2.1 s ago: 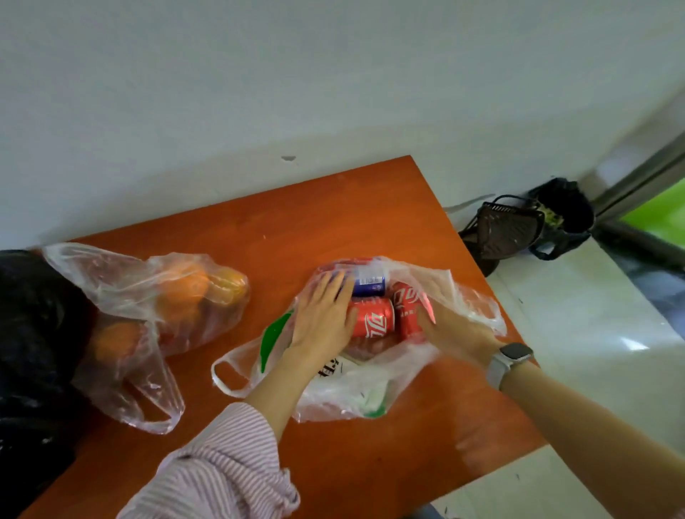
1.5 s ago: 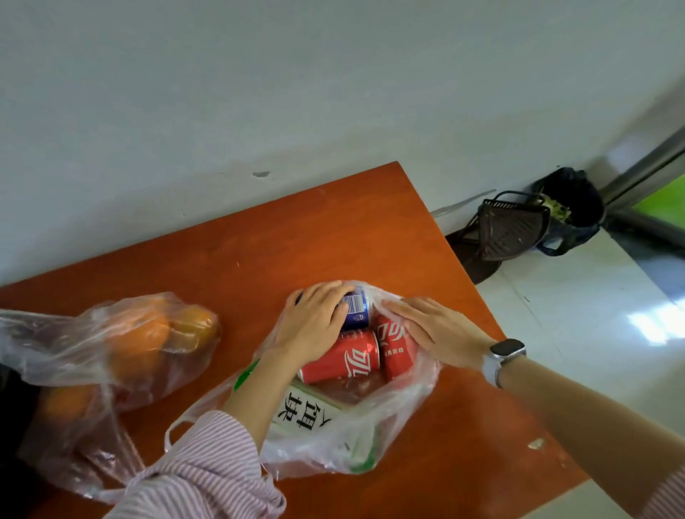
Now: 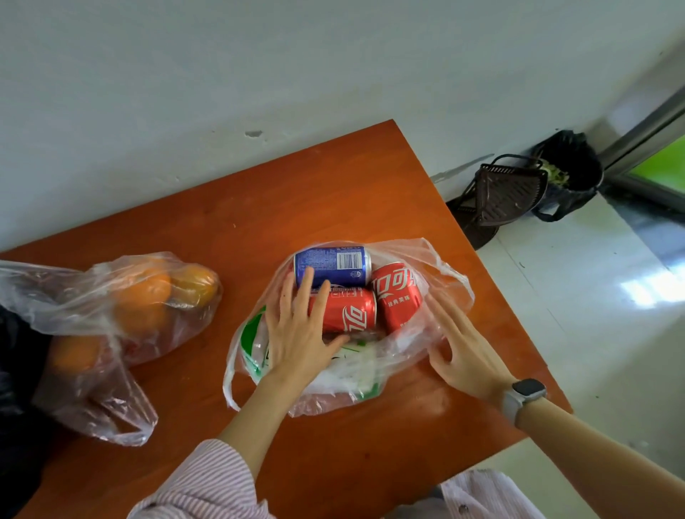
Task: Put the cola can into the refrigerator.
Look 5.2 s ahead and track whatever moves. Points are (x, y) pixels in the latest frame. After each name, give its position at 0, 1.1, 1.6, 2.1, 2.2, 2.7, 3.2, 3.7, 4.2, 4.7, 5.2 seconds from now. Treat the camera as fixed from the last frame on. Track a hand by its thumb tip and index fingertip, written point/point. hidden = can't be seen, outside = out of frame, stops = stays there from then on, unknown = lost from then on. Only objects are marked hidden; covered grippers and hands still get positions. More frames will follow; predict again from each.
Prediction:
red cola can: (347, 310) (316, 293) (352, 388) outside outside hidden hidden hidden hidden hidden hidden
red cola can: (398, 295) (392, 288) (463, 419) outside outside hidden hidden hidden hidden hidden hidden
large translucent plastic bag: (348, 332) (356, 313) stops
left hand: (348, 343)/(323, 282) (319, 288)/(306, 269) (370, 378)/(357, 331) outside unknown
right hand: (423, 341)/(422, 291) (370, 306)/(414, 262) (422, 429)/(484, 373) outside unknown

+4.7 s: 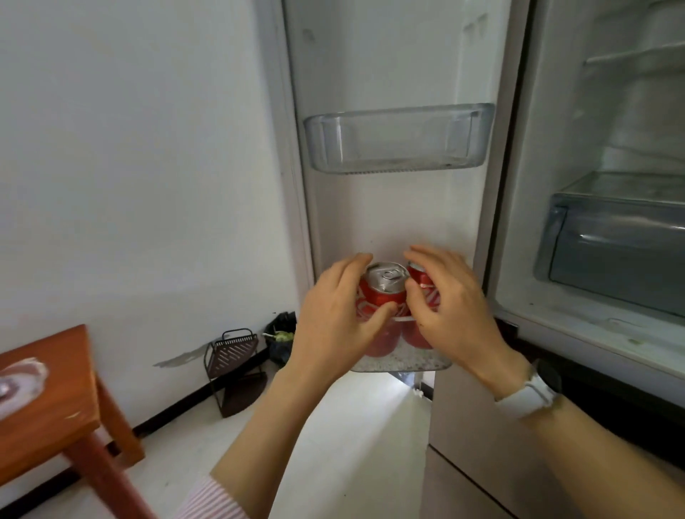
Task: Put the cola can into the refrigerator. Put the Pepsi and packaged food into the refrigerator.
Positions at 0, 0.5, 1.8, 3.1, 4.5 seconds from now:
left hand: (395, 300)/(371, 254) (213, 356)/(207, 325) outside outside outside
right hand: (407, 279)/(404, 255) (249, 361)/(237, 334) outside outside outside

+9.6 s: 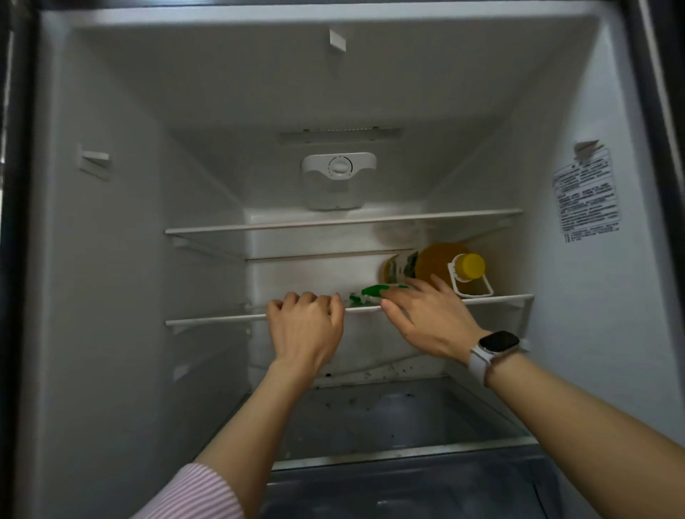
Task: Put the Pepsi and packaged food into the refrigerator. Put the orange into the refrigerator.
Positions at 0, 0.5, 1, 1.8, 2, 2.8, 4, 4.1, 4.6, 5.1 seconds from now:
left hand: (335, 299)/(327, 319) outside unknown
right hand: (383, 300)/(376, 288) outside unknown

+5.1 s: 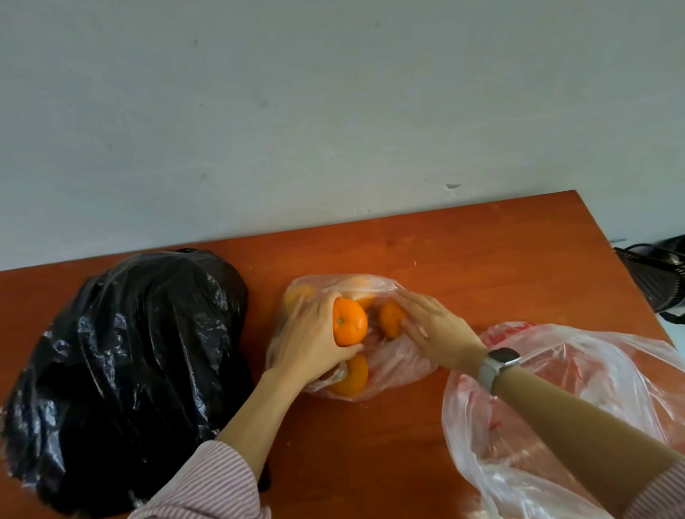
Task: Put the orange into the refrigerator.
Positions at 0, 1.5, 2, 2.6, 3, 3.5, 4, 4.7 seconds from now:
bright orange: (347, 321) (360, 375) outside hidden hidden hidden hidden hidden
yellowish orange: (393, 319) (462, 363) outside hidden hidden hidden hidden hidden
left hand: (364, 343)/(347, 292) (398, 391)/(368, 335) outside unknown
right hand: (402, 318)/(392, 290) (435, 375)/(449, 321) outside unknown

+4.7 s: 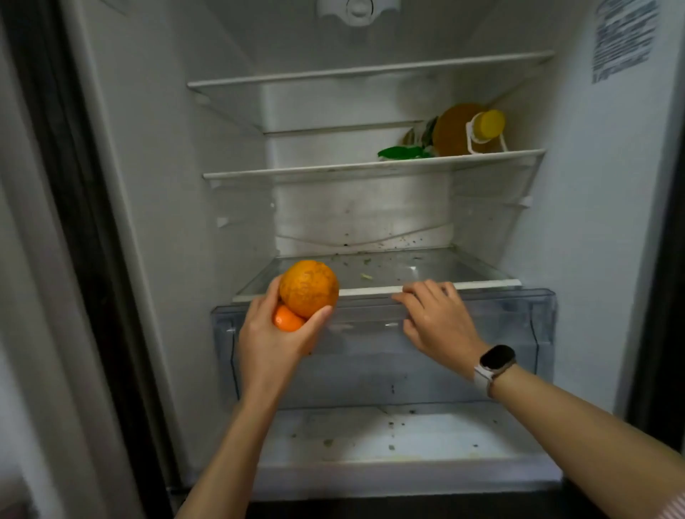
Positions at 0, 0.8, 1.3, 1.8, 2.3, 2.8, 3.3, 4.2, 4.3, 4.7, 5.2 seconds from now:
bright orange: (289, 317) (333, 260) (361, 281) (372, 355) (361, 362) (353, 364) (353, 364) hidden hidden hidden hidden
yellowish orange: (308, 288) (360, 229) (414, 278) (427, 357) (414, 357) (413, 351) hidden hidden hidden hidden hidden
clear refrigerator drawer: (385, 351) (398, 395) (398, 395) (398, 395) (398, 395) (398, 395) (398, 395) hidden hidden hidden hidden
left hand: (328, 310)/(287, 271) (376, 253)/(355, 213) (387, 290)/(383, 264) (382, 375)/(384, 339) (368, 372)/(368, 337) (373, 284)/(367, 269) (298, 447)/(281, 395) unknown
right hand: (410, 315)/(400, 296) (411, 269)/(399, 267) (403, 284)/(400, 272) (424, 369)/(412, 345) (413, 366)/(395, 339) (394, 278)/(385, 276) (396, 397)/(371, 358) unknown

